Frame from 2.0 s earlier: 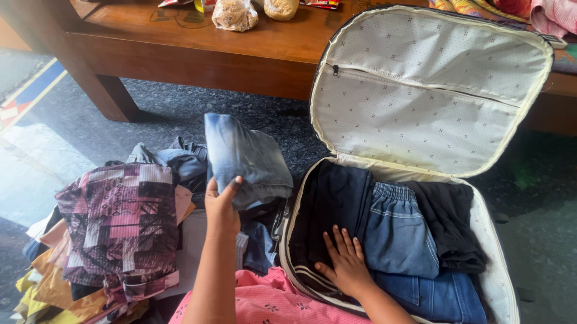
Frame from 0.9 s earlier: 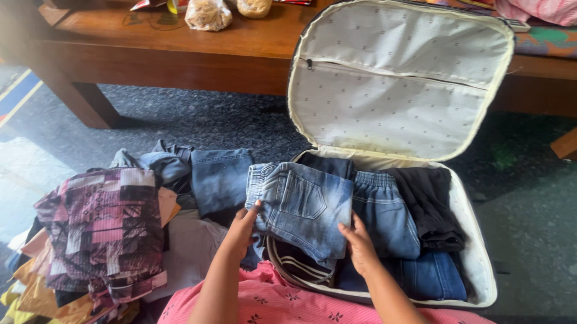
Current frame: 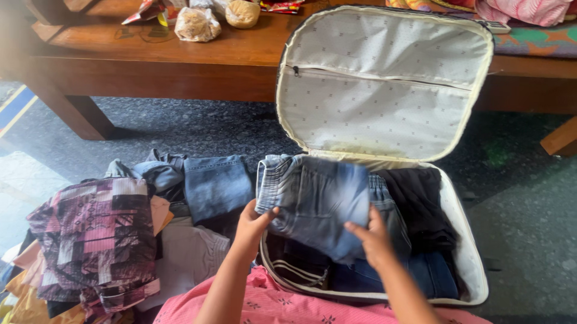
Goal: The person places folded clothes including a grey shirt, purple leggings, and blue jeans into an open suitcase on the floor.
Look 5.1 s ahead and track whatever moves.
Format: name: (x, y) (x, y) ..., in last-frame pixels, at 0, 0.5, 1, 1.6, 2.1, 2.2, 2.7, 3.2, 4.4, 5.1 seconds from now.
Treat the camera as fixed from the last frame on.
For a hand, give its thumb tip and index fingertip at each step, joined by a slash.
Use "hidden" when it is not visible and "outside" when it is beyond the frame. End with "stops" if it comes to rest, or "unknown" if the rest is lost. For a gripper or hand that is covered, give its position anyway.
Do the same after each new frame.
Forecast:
light blue faded denim shorts: (316, 203) (377, 195) (372, 189) (375, 186) (368, 190) (368, 191) (366, 193) (365, 192) (372, 194) (370, 195)
left hand: (276, 209)/(272, 199) (341, 195)/(338, 193) (336, 187)/(320, 160) (376, 179)/(353, 154) (364, 190)/(347, 161) (363, 192)/(350, 162) (362, 195)/(349, 163) (362, 196)/(348, 164) (334, 164)/(338, 163) (361, 180)/(344, 171)
right hand: (346, 225)/(358, 200) (418, 207)/(428, 187) (405, 204)/(413, 190) (382, 183)/(391, 166) (368, 195)/(380, 177) (368, 195)/(380, 177) (364, 197)/(379, 178) (365, 196)/(379, 179) (349, 189)/(359, 173) (352, 193)/(358, 175)

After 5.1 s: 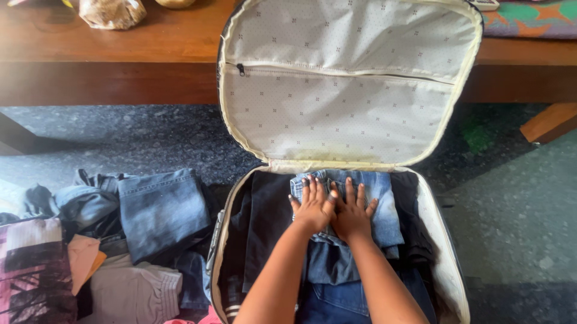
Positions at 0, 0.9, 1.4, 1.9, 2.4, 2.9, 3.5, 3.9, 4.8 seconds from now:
left hand: (337, 194)/(317, 180) (345, 217)/(319, 182) (342, 221)/(321, 187) (337, 225)/(318, 194) (352, 229)/(332, 180) (343, 233)/(326, 179) (321, 244)/(312, 201) (280, 239)/(255, 194) (188, 253)/(157, 228)
right hand: (327, 206)/(334, 184) (349, 222)/(371, 200) (349, 225)/(371, 201) (348, 225)/(370, 203) (350, 228)/(370, 203) (347, 225)/(369, 202) (349, 223)/(371, 201) (349, 224)/(370, 201) (305, 243)/(335, 221)

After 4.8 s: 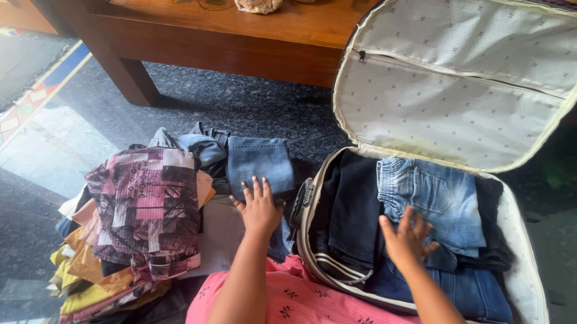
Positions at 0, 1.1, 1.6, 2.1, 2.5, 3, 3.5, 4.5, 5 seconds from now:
folded blue jeans: (261, 166) (261, 166) (264, 165) (268, 167) (268, 168) (261, 158) (357, 195) (440, 230) (414, 256)
left hand: (283, 204)/(262, 178) (260, 185)/(235, 173) (252, 180)/(242, 182) (263, 181)/(254, 176) (266, 179)/(259, 177) (256, 173)/(248, 161) (345, 211)/(342, 188) (427, 240)/(424, 219) (393, 256)/(370, 233)
right hand: (382, 218)/(411, 207) (289, 228)/(304, 194) (288, 230)/(303, 193) (289, 230)/(302, 194) (290, 230)/(303, 195) (298, 222)/(316, 194) (384, 208)/(388, 194) (476, 244)/(445, 233) (444, 265)/(459, 249)

